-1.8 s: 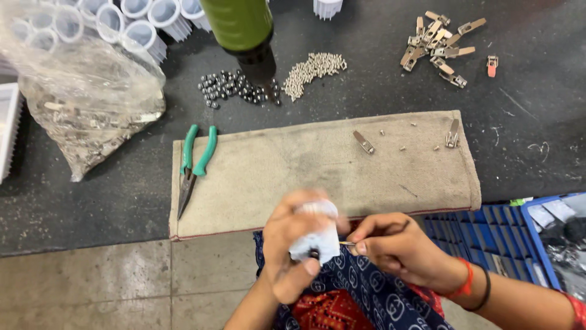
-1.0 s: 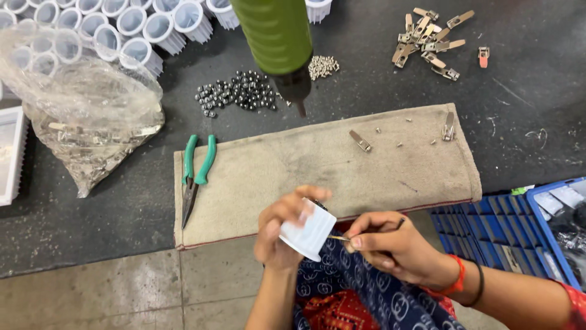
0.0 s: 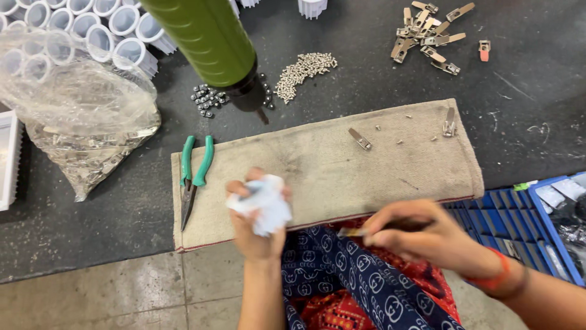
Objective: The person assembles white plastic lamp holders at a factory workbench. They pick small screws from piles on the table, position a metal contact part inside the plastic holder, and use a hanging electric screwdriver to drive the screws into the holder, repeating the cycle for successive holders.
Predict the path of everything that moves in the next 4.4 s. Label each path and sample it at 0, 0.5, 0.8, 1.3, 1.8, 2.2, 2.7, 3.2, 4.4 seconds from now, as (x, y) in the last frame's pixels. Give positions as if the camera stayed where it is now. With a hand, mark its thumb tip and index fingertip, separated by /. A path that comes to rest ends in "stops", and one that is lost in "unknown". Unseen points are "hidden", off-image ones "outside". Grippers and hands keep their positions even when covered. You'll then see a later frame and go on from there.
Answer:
white plastic lamp holder: (263, 205) (326, 257) (350, 273) (336, 247) (332, 237) (329, 228) (302, 166) (293, 171) (314, 168)
T-handle tap wrench: (394, 227) hidden hidden hidden hidden hidden (530, 88) stops
metal spring clip: (360, 138) (360, 138) (360, 138) (360, 138) (360, 138) (360, 138) (360, 138) (360, 138) (373, 135)
left hand: (252, 213)/(246, 197) (305, 267)/(316, 225) (292, 309)/(332, 233) (315, 244)/(326, 211) (306, 222)/(321, 203) (305, 218)/(314, 210) (303, 171)/(291, 171) (314, 177)/(284, 148) (331, 178)/(300, 145)
right hand: (382, 235)/(374, 231) (492, 161)/(472, 140) (425, 260)/(401, 223) (404, 262)/(375, 211) (420, 214)/(402, 184) (483, 136)/(472, 123) (433, 122)/(427, 113) (379, 150)/(380, 136) (385, 151)/(390, 137)

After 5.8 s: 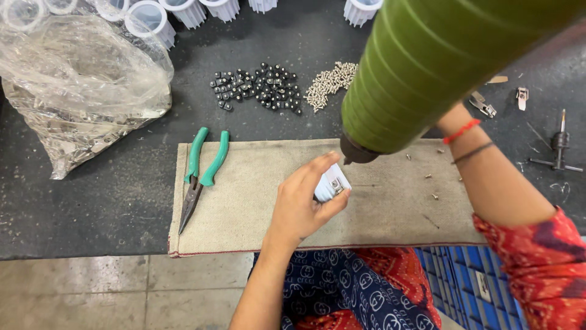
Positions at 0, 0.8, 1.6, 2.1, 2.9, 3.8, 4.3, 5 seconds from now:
green electric screwdriver: (440, 69) (440, 69) (440, 69) (440, 69) outside (485, 140) (472, 149) (444, 183)
left hand: (346, 191)/(335, 155) (346, 194)/(334, 161) (350, 198)/(337, 157) (351, 189)/(335, 155) (349, 183)/(332, 152) (354, 182)/(335, 150) (355, 183)/(335, 151) (361, 195)/(341, 160)
right hand: (394, 80)/(390, 62) (367, 94)/(360, 68) (356, 194)/(343, 185) (421, 145)/(424, 124) (497, 2)/outside (464, 142)/(482, 121) (450, 144)/(471, 116) (444, 192)/(460, 143)

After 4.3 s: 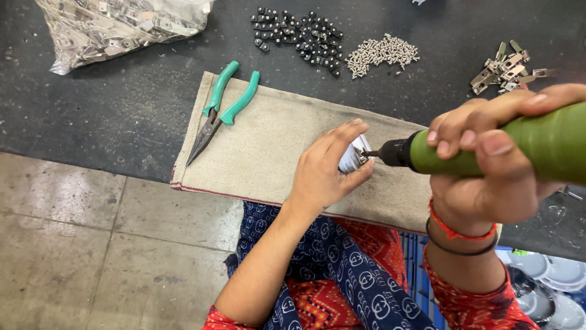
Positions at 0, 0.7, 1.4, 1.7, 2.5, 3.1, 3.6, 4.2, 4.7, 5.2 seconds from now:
white plastic lamp holder: (355, 154) (359, 160) (356, 151) (350, 150) (399, 166) outside outside stops
white plastic lamp holder: outside outside outside outside outside outside outside (334, 156) (328, 150) (344, 150)
green electric screwdriver: (513, 147) (487, 142) (585, 51) outside outside outside outside outside outside outside
left hand: (371, 161)/(363, 123) (373, 175)/(364, 135) (368, 169)/(353, 108) (362, 169)/(347, 110) (360, 200)/(368, 159) (349, 147)/(347, 112) outside (314, 139)/(318, 138) (310, 169)/(292, 124) (354, 167)/(325, 124)
right hand: (501, 133)/(529, 111) (475, 180)/(507, 136) (456, 98)/(488, 68) (359, 164)/(369, 148) (369, 191)/(385, 162) outside (387, 180)/(397, 173) (399, 176)/(406, 170) (338, 148)/(344, 117) outside

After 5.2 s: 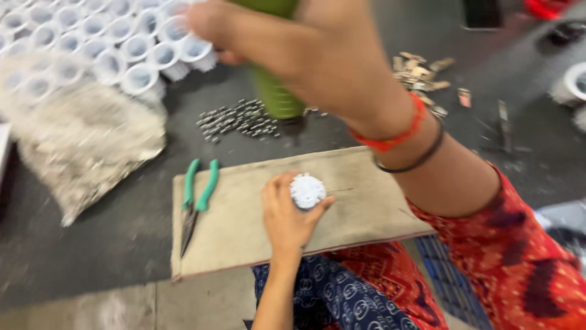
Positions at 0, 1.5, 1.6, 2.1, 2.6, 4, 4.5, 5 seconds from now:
green electric screwdriver: (270, 55) (379, 91) (377, 96) (368, 83) (399, 82) (399, 90) (393, 96) (388, 101)
left hand: (330, 199)/(290, 174) (344, 199)/(307, 175) (343, 198)/(307, 175) (263, 153)/(268, 146) (250, 133)/(250, 129) (307, 188)/(302, 180) (315, 195)/(311, 185) (314, 198)/(313, 188)
right hand: (212, 21)/outside (321, 140)/(332, 120) (317, 144)/(330, 124) (309, 138)/(319, 110) (344, 128)/(354, 100) (353, 124)/(364, 98) (345, 130)/(357, 107) (339, 135)/(352, 110)

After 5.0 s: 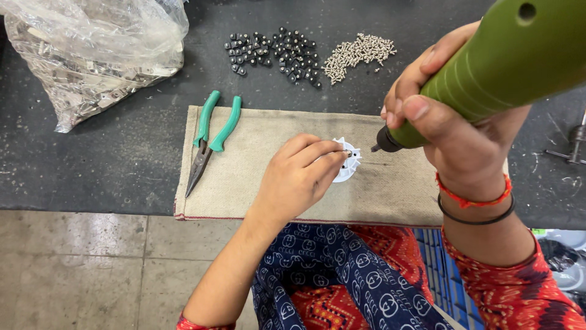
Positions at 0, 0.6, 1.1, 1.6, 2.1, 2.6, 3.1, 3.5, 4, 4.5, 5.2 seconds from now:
green electric screwdriver: (494, 69) (472, 86) (457, 85) (465, 73) (462, 97) (453, 107) (446, 106) (432, 86) (431, 58) (519, 60) (512, 79)
left hand: (341, 165)/(344, 155) (340, 162)/(344, 155) (342, 165)/(344, 158) (351, 169)/(347, 148) (360, 177)/(343, 147) (364, 177)/(337, 137) (364, 179)/(339, 137) (366, 181)/(340, 137) (362, 174)/(336, 133) (355, 179)/(350, 135) (342, 179)/(334, 140)
right hand: (410, 100)/(438, 71) (392, 109)/(419, 85) (390, 108)/(416, 83) (406, 102)/(429, 70) (419, 104)/(442, 83) (428, 102)/(452, 80) (424, 103)/(447, 81) (406, 102)/(426, 75) (382, 83)/(395, 59) (432, 88)/(450, 60) (430, 114)/(444, 85)

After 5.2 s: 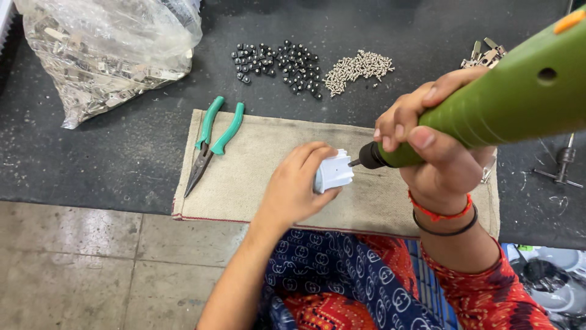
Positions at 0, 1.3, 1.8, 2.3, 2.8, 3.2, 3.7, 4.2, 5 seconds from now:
white plastic lamp holder: (333, 171) (327, 165) (322, 168) (321, 168) (320, 168) (322, 168) (323, 166) (328, 167) (330, 168)
green electric screwdriver: (494, 101) (479, 41) outside stops
metal spring clip: (537, 111) (537, 111) (537, 111) (500, 108) (475, 106) (460, 105) (396, 170) (393, 168) (383, 173)
left hand: (338, 188)/(332, 150) (329, 187)/(332, 143) (339, 182)/(316, 138) (338, 182)/(315, 135) (339, 183)/(310, 133) (340, 180)/(313, 136) (342, 178)/(307, 132) (341, 180)/(314, 134) (345, 178)/(318, 134)
right hand: (422, 129)/(436, 102) (384, 109)/(388, 65) (488, 35)/(480, 37) (424, 62)/(442, 35) (489, 94)/(490, 89) (464, 111)/(466, 101) (398, 164)/(386, 157) (389, 170)/(392, 156) (391, 186)/(393, 178)

